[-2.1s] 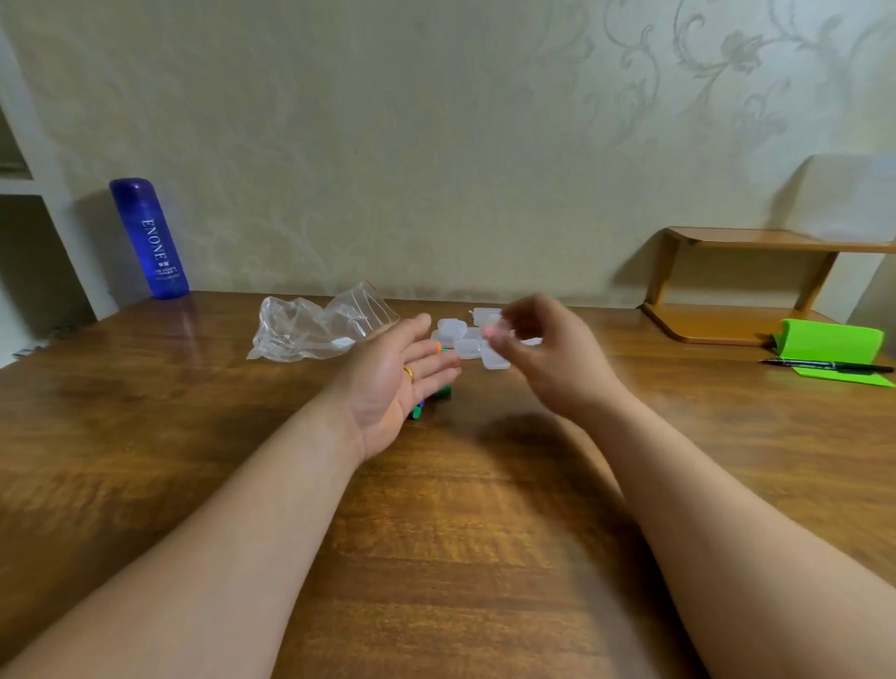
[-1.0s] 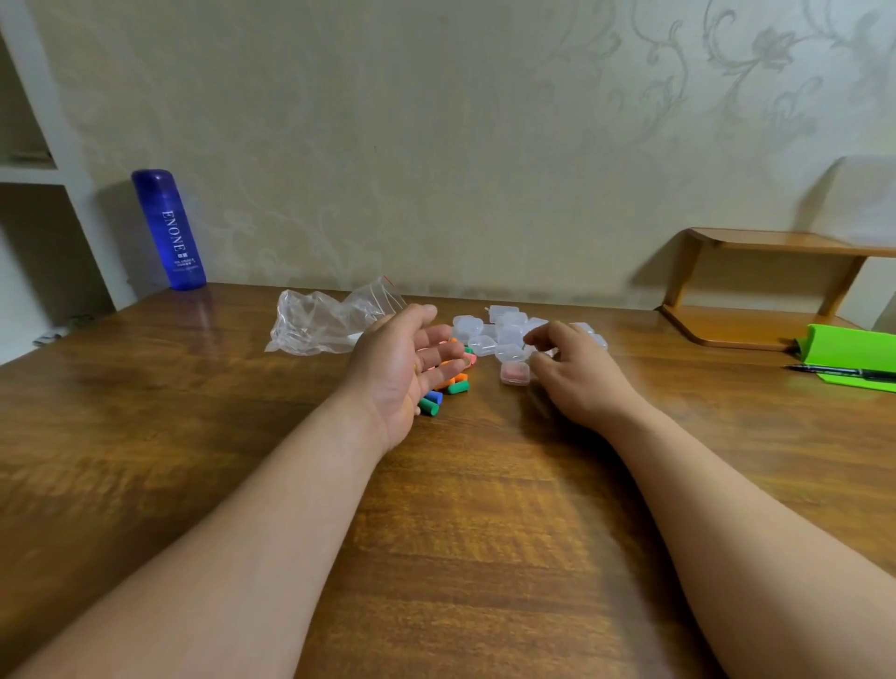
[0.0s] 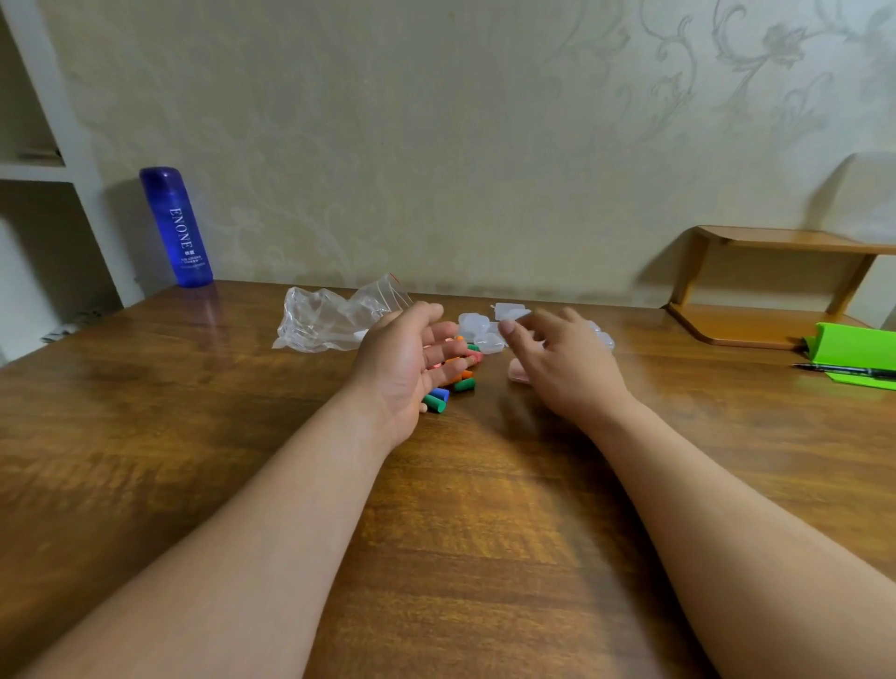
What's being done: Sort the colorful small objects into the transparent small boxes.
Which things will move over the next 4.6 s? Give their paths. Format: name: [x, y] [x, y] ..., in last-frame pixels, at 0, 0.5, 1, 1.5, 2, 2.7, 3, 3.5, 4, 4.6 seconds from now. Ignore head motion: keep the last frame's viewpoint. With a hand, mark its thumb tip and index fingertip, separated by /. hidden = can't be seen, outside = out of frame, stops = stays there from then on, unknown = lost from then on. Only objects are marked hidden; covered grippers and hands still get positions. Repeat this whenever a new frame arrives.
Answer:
small clear hinged box: [492, 344] [479, 340] [474, 336] [482, 342] [485, 349] [492, 347] [477, 366] [372, 327] [377, 328] [420, 333]
left hand: [438, 309]/[442, 312] [462, 333]/[469, 338] [469, 328]/[470, 329] [478, 332]/[490, 320] [490, 349]/[491, 334] [491, 376]/[496, 350] [485, 345]/[513, 355] [372, 307]/[404, 318] [369, 312]/[405, 323] [417, 316]/[448, 329]
right hand: [504, 321]/[506, 331] [467, 349]/[488, 329] [476, 347]/[478, 316] [494, 329]/[499, 343] [495, 340]/[494, 349] [520, 323]/[507, 324] [500, 322]/[488, 324] [499, 335]/[487, 331] [461, 366]/[463, 357] [473, 324]/[474, 332]

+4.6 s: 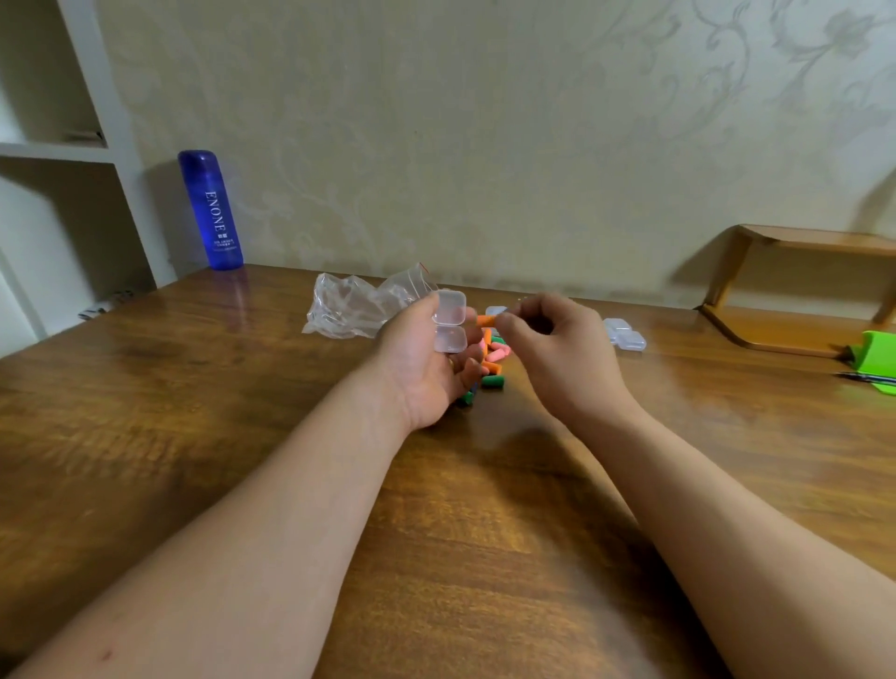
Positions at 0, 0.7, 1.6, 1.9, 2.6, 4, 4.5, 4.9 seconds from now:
small clear hinged box: [449, 323] [463, 335] [467, 332] [412, 310] [443, 320] [452, 334] [470, 339] [588, 302]
orange foam earplug: [486, 321] [488, 338] [464, 349] [414, 328] [444, 339] [454, 341] hidden hidden
orange foam earplug: hidden hidden hidden hidden [477, 303] [455, 335] hidden hidden
left hand: [449, 306]/[479, 321] [453, 307]/[489, 331] [458, 301]/[496, 322] [408, 294]/[442, 299] [439, 299]/[471, 316] [459, 312]/[485, 320] [479, 324]/[496, 313] [470, 295]/[476, 300]
right hand: [507, 316]/[507, 325] [510, 333]/[503, 334] [493, 331]/[485, 335] [523, 329]/[510, 322] [494, 303]/[489, 297] [455, 345]/[467, 329] [475, 340]/[473, 308] [585, 302]/[596, 288]

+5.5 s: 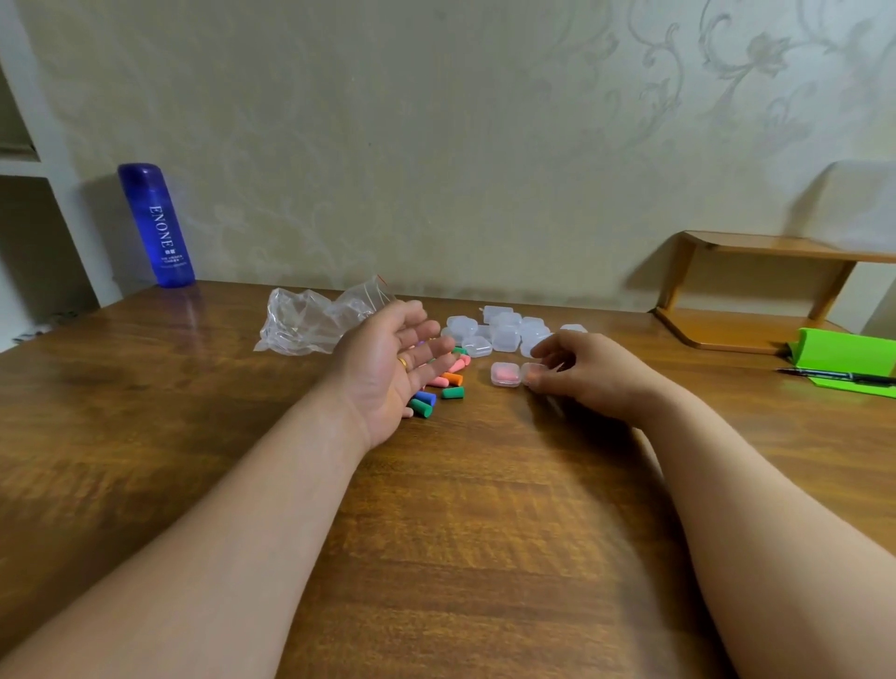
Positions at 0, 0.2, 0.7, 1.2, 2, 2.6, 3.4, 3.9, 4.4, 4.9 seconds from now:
small clear hinged box: [582, 346] [582, 346] [584, 347] [549, 307] [468, 335] [450, 329] [469, 318] [462, 341] [458, 347] [456, 335]
left hand: [422, 310]/[431, 316] [419, 308]/[429, 316] [424, 311]/[433, 316] [456, 326]/[455, 316] [473, 332]/[473, 314] [430, 312]/[452, 334] [447, 322]/[451, 311] [466, 346]/[465, 327] [465, 353]/[459, 339] [444, 351]/[444, 334]
right hand: [526, 376]/[534, 359] [590, 342]/[590, 323] [587, 355]/[582, 337] [550, 292]/[545, 289] [476, 320]/[470, 333] [466, 335]/[453, 318] [467, 316]/[470, 311] [468, 325]/[467, 332] [465, 342]/[467, 340] [487, 327]/[482, 327]

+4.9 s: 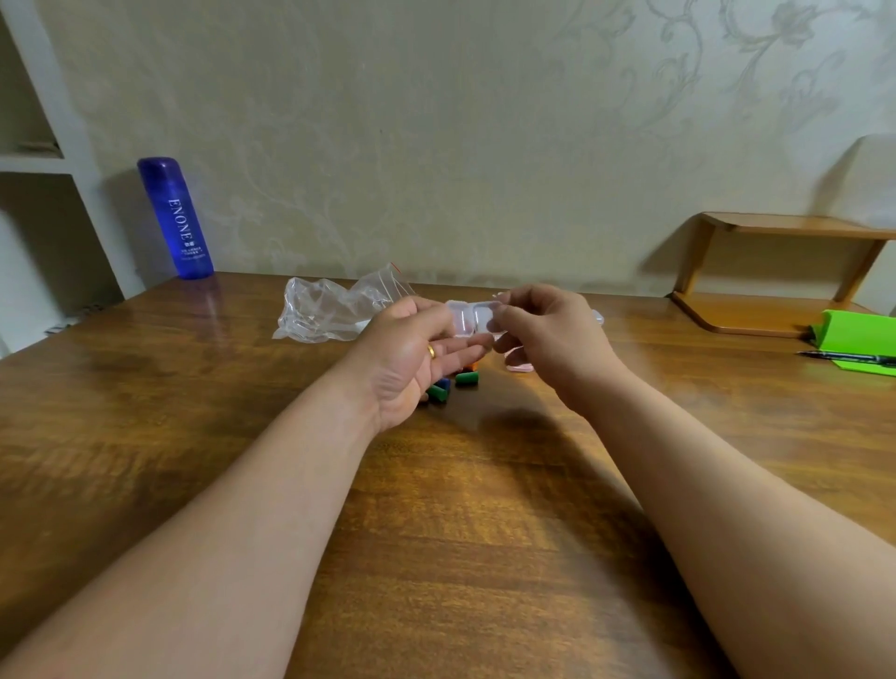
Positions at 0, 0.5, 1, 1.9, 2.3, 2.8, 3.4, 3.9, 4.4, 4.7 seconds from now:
small clear hinged box: [470, 318] [462, 352] [396, 319] [432, 326] [417, 319] [385, 312] [411, 319] [443, 328] [445, 328] [428, 338]
green foam earplug: [466, 378] [464, 377] [462, 376] [425, 342] [415, 343] [383, 334] [410, 342] [438, 352] [443, 351] [426, 346]
green foam earplug: [438, 393] [438, 393] [438, 393] [438, 393] [438, 393] [431, 390] [464, 331] [438, 338] [443, 341] [427, 338]
left hand: [458, 335]/[458, 318] [465, 313]/[489, 346] [396, 305]/[419, 313] [419, 297]/[458, 320] [403, 285]/[443, 320] [366, 284]/[412, 304] [388, 291]/[431, 317] [422, 290]/[472, 317] [416, 287]/[469, 323] [406, 284]/[466, 320]
right hand: [500, 311]/[496, 312] [482, 306]/[470, 310] [476, 376]/[470, 367] [444, 342]/[436, 338] [486, 309]/[465, 308] [434, 389]/[444, 384] [475, 336]/[475, 329] [455, 335]/[447, 331] [480, 299]/[461, 304] [443, 328]/[433, 323]

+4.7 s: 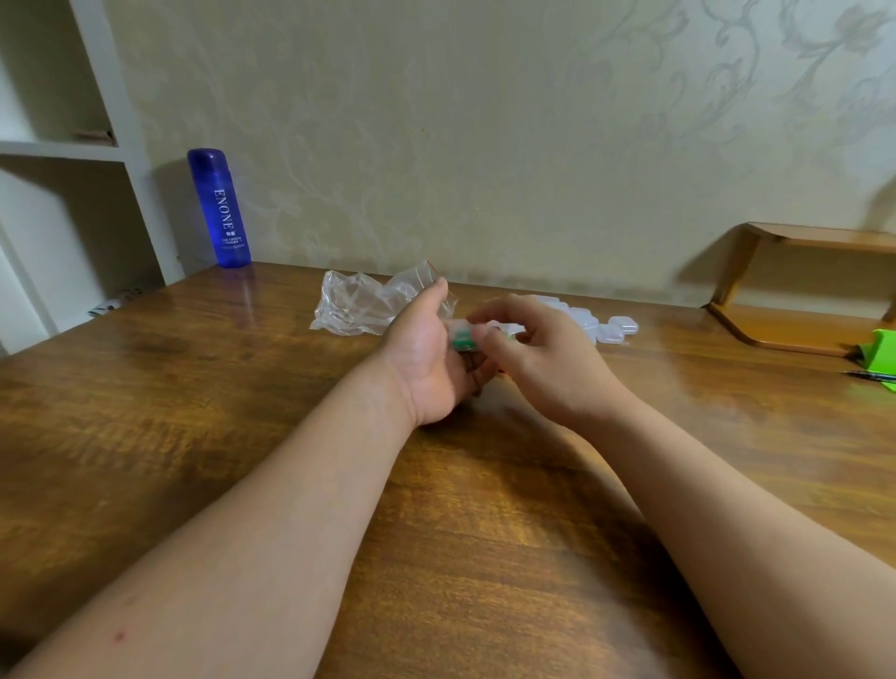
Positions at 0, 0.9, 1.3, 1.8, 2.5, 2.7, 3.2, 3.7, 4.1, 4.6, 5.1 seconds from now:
small clear hinged box: [586, 364] [586, 364] [586, 364] [586, 364] [578, 360] [571, 360] [563, 364] [563, 364] [563, 364] hidden hidden
small clear hinged box: [463, 336] [486, 329] [593, 289] [616, 365] [608, 368] [606, 368] stops
small clear hinged box: [623, 325] [623, 325] [623, 325] [623, 325] [623, 325] [623, 325] [623, 325] [585, 321] [565, 291] [517, 319] [517, 333]
green foam earplug: [463, 344] [486, 334] [591, 293] [612, 370] [606, 371] [604, 372] stops
green foam earplug: [463, 336] [488, 326] [591, 286] [613, 363] [605, 364] [603, 365] stops
left hand: [447, 281]/[503, 320] [478, 325]/[499, 322] [471, 287]/[477, 299] [474, 293]/[477, 301] [470, 294]/[474, 301] [470, 292]/[476, 301] [464, 292]/[470, 300] [465, 294]/[471, 302] [485, 302]/[490, 305] [506, 315]/[514, 316] [517, 338]/[526, 317]
right hand: [483, 327]/[472, 322] [486, 345]/[491, 306] [590, 296]/[600, 275] [612, 376]/[615, 359] [543, 373]/[555, 340] [531, 360]/[544, 350] [630, 320]/[627, 307] [578, 326]/[584, 307] [548, 297]/[545, 281] [520, 322]/[519, 303] [527, 320]/[527, 323]

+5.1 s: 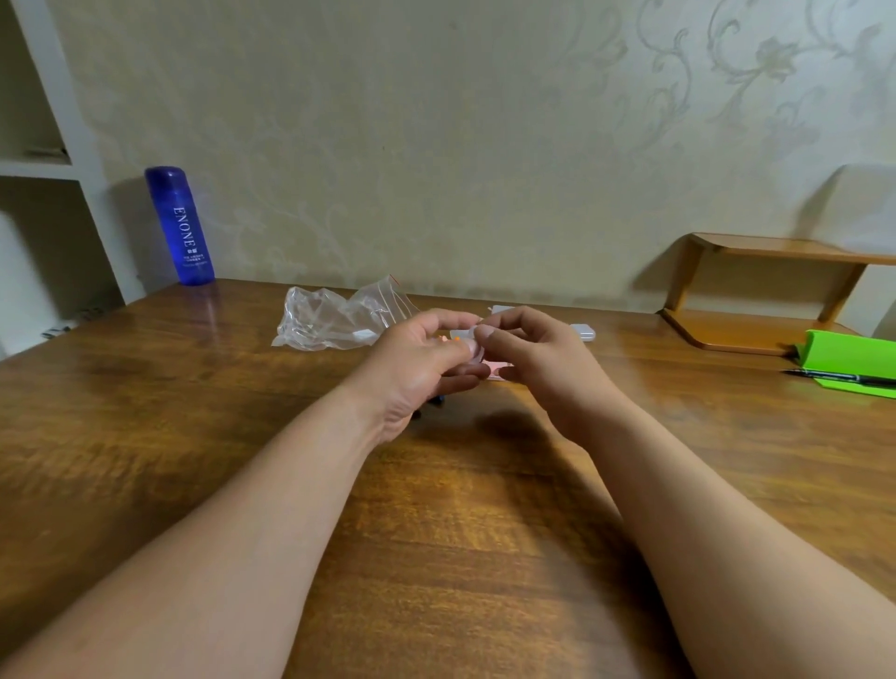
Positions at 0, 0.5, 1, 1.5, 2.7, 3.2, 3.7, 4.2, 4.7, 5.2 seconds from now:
small clear hinged box: [469, 344] [475, 347] [471, 349] [476, 339] [380, 328] [386, 329] [422, 345] [396, 332] [376, 324] [382, 329]
pink foam earplug: hidden hidden hidden hidden [446, 376] [441, 374] [427, 348] [401, 352] [383, 345] [388, 350]
left hand: [472, 349]/[481, 328] [479, 362]/[482, 336] [475, 365]/[480, 342] [463, 368]/[473, 333] [370, 303]/[396, 321] [379, 307]/[406, 327] [418, 297]/[447, 324] [386, 294]/[424, 329] [358, 295]/[401, 320] [366, 299]/[405, 325]
right hand: [481, 331]/[481, 334] [476, 343]/[488, 346] [474, 348]/[484, 348] [510, 325]/[502, 333] [480, 374]/[463, 355] [450, 367]/[450, 363] [435, 346]/[439, 350] [485, 327]/[468, 325] [436, 360]/[422, 340] [441, 356]/[437, 355]

